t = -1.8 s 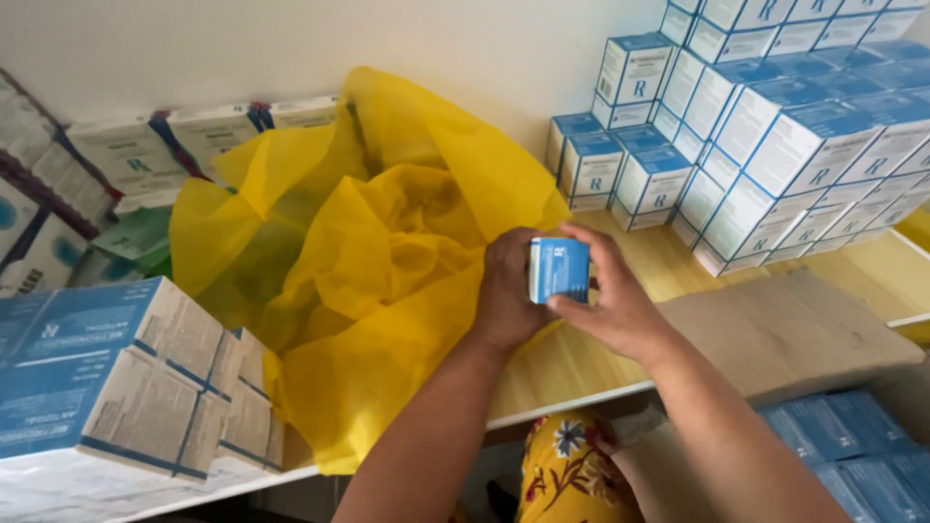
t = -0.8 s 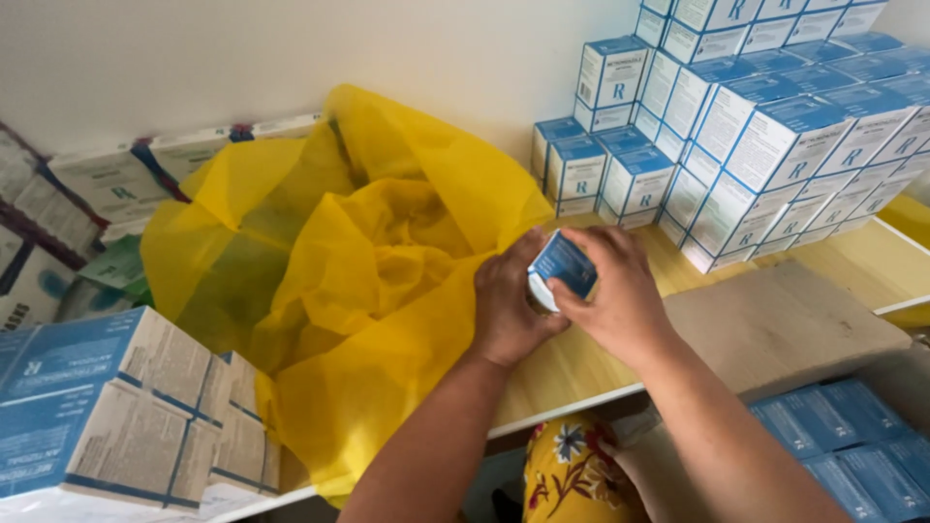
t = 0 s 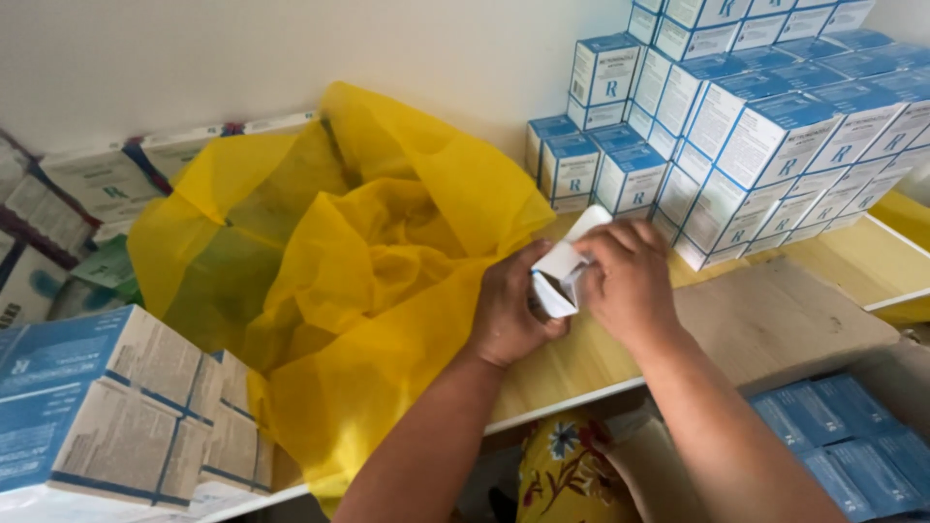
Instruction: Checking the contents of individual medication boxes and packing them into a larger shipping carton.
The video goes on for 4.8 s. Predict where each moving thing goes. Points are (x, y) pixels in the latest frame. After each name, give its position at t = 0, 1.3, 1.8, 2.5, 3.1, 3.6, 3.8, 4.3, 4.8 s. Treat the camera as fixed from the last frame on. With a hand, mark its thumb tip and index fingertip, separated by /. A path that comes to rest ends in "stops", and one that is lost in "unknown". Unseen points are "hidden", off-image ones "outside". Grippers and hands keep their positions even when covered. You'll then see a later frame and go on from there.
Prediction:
blue and white medication box: (559, 280) (552, 265) (559, 263) (547, 264) (554, 269) (553, 266) (546, 260) (540, 247) (542, 247)
folded white paper leaflet: hidden (593, 228) (601, 226) (539, 224) (569, 234) (558, 250) (553, 260) (534, 236) hidden
left hand: (567, 311)/(551, 242) (554, 302)/(527, 233) (552, 299)/(536, 236) (550, 294)/(525, 232) (551, 308)/(533, 227) (548, 305)/(547, 242) (547, 299)/(540, 249) (542, 290)/(531, 243) (545, 284)/(528, 246)
right hand: (598, 259)/(587, 244) (581, 257)/(589, 241) (620, 241)/(601, 228) (567, 265)/(556, 239) (564, 285)/(558, 251) (563, 281)/(550, 267) (559, 273)/(569, 247) (566, 286)/(543, 266) (550, 262)/(580, 252)

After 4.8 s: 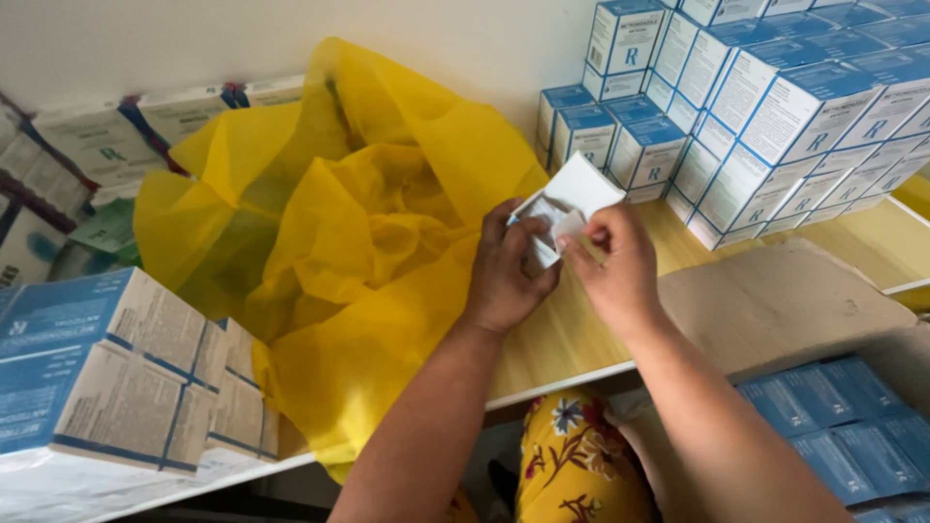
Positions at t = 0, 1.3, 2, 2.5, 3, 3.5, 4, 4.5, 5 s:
blue and white medication box: (554, 225) (538, 228) (660, 260) outside outside outside outside stops
left hand: (555, 264)/(540, 224) (556, 254)/(516, 198) (490, 246)/(494, 235) (751, 449)/(806, 412) outside outside outside outside outside/(830, 491)
right hand: (562, 241)/(595, 232) (549, 246)/(552, 233) (646, 253)/(674, 169) outside outside outside outside outside/(926, 486) outside

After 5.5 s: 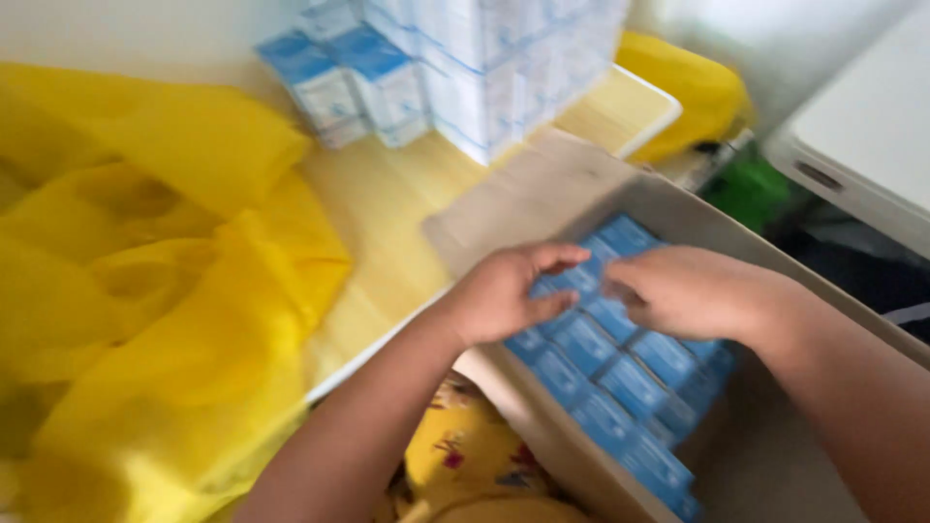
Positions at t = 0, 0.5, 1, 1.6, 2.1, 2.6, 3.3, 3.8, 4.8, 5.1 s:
blue and white medication box: (323, 96) (323, 96) (293, 93) (261, 199) (258, 209) (241, 201) (251, 212) (240, 213) stops
clear glass vial: hidden hidden hidden hidden hidden hidden hidden (312, 188) (305, 187) (290, 182)
left hand: (570, 310)/(586, 258) (258, 185)/(243, 167) (301, 229)/(296, 206) (288, 223)/(219, 177) (275, 219)/(222, 185) (277, 218)/(202, 176) (274, 224)/(219, 177) (258, 221)/(211, 179) (262, 222)/(220, 183) (262, 222)/(216, 185)
right hand: (629, 312)/(613, 296) (316, 162)/(285, 100) (325, 137)/(283, 57) (281, 202)/(289, 163) (305, 190)/(281, 118) (301, 211)/(288, 198) (293, 218)/(266, 189) (313, 208)/(305, 175) (322, 205)/(300, 176) (301, 207)/(285, 158)

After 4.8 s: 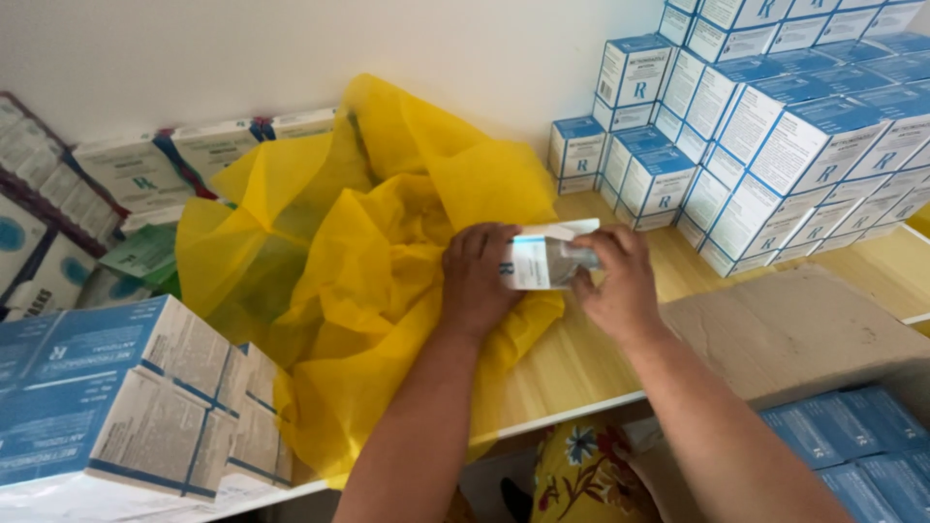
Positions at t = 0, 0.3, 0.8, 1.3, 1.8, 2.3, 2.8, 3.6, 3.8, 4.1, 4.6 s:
left hand: (526, 272)/(517, 231) (529, 272)/(518, 233) (529, 270)/(508, 228) (525, 268)/(508, 228) (524, 270)/(508, 229) (534, 273)/(519, 234) (533, 270)/(515, 233) (538, 277)/(491, 224) (536, 274)/(498, 227) stops
right hand: (581, 275)/(580, 246) (563, 271)/(578, 228) (556, 270)/(566, 228) (559, 280)/(551, 226) (560, 279)/(555, 239) (560, 258)/(572, 241) (554, 270)/(545, 252) (559, 266)/(562, 234) (548, 257)/(581, 217) (586, 240)/(606, 210) (535, 277)/(536, 252)

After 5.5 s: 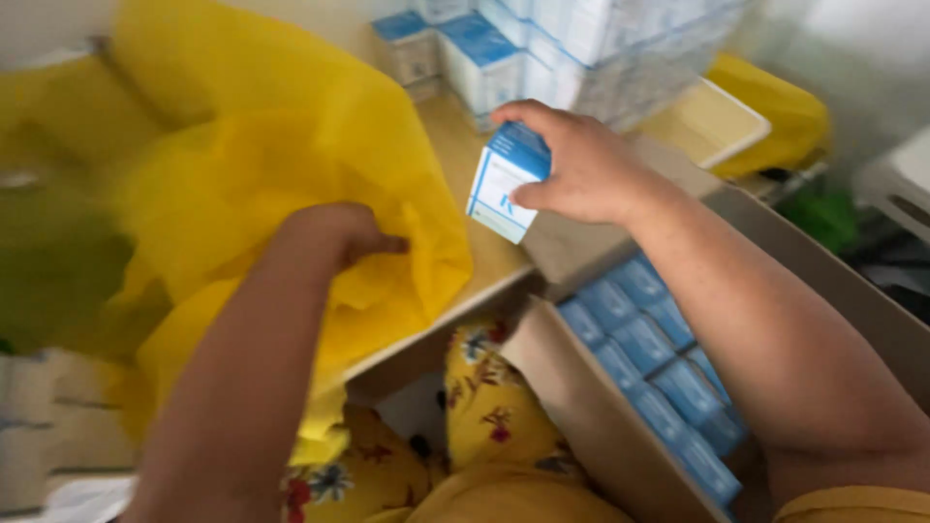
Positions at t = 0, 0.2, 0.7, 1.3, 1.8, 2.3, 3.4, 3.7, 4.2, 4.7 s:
blue and white medication box: (507, 182) (591, 204) (805, 393) (715, 417) (741, 426) hidden hidden hidden hidden hidden
blue and white medication box: (487, 80) (487, 80) (487, 80) (487, 80) (487, 80) (487, 80) (468, 102) (395, 132) (378, 152) (372, 160)
yellow fabric bag: (240, 218) (255, 215) (322, 240) (322, 240) (322, 240) (167, 232) (17, 198) stops
left hand: (432, 251)/(402, 252) (404, 317)/(396, 253) (690, 410)/(679, 369) (653, 422)/(704, 367) (670, 330)/(690, 289) (379, 177)/(358, 157) (394, 182)/(396, 169) (400, 191)/(371, 125) (390, 186)/(368, 126) (387, 195)/(366, 133)
right hand: (517, 204)/(501, 121) (591, 227)/(570, 136) (795, 408)/(780, 335) (706, 445)/(713, 389) (708, 373)/(715, 317) (479, 141)/(486, 60) (462, 134)/(489, 85) (414, 127)/(443, 113) (411, 162)/(419, 111) (404, 170)/(404, 107)

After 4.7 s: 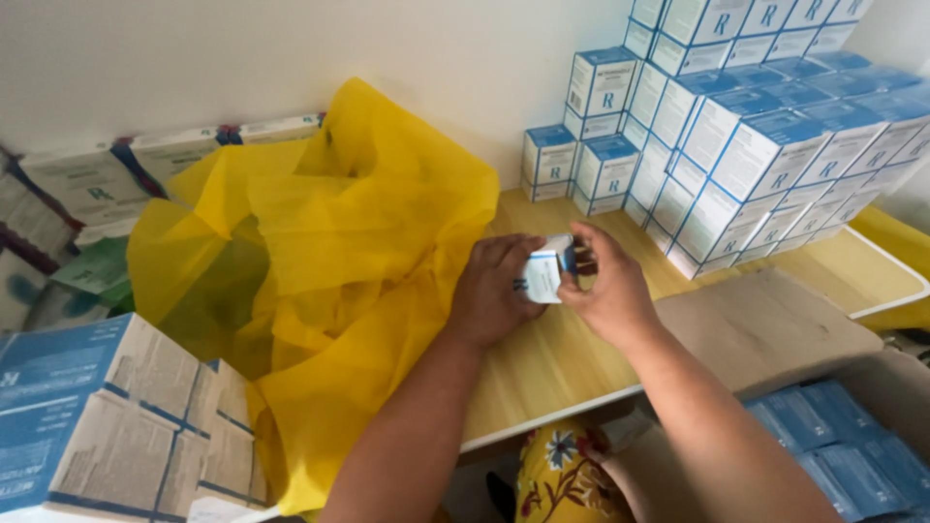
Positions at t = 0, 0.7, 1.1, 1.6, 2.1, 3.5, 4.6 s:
blue and white medication box: (546, 272) (518, 252) (521, 257) (541, 281) (527, 263) (520, 261) (531, 272)
left hand: (537, 299)/(540, 243) (532, 275)/(502, 225) (534, 280)/(510, 230) (540, 302)/(534, 246) (530, 282)/(515, 234) (516, 274)/(510, 233) (523, 293)/(523, 243)
right hand: (560, 280)/(574, 225) (561, 287)/(549, 271) (558, 275)/(561, 268) (566, 294)/(559, 268) (581, 269)/(584, 238) (583, 275)/(570, 245) (575, 287)/(557, 251)

